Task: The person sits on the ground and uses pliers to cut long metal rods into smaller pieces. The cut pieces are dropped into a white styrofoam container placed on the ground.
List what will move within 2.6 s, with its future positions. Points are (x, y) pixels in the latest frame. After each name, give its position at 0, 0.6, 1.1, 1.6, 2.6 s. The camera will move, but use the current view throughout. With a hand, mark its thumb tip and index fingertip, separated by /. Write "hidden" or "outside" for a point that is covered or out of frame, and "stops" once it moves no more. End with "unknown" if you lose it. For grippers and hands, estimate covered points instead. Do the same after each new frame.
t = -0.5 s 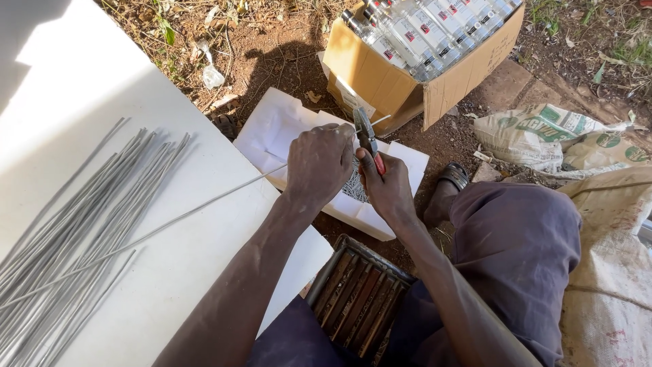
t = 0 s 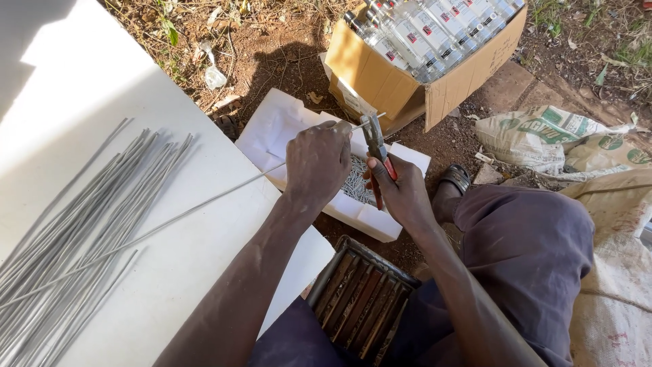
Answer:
red-handled pliers: (380, 158) (379, 160) (375, 172) (373, 160) (369, 155)
left hand: (343, 138)/(345, 146) (337, 139)/(342, 142) (335, 139)/(337, 136) (337, 143)/(337, 151) (340, 145)/(348, 144)
right hand: (366, 157)/(363, 171) (376, 168)/(386, 164) (372, 164)/(356, 179) (365, 168)/(362, 181) (362, 162)/(355, 163)

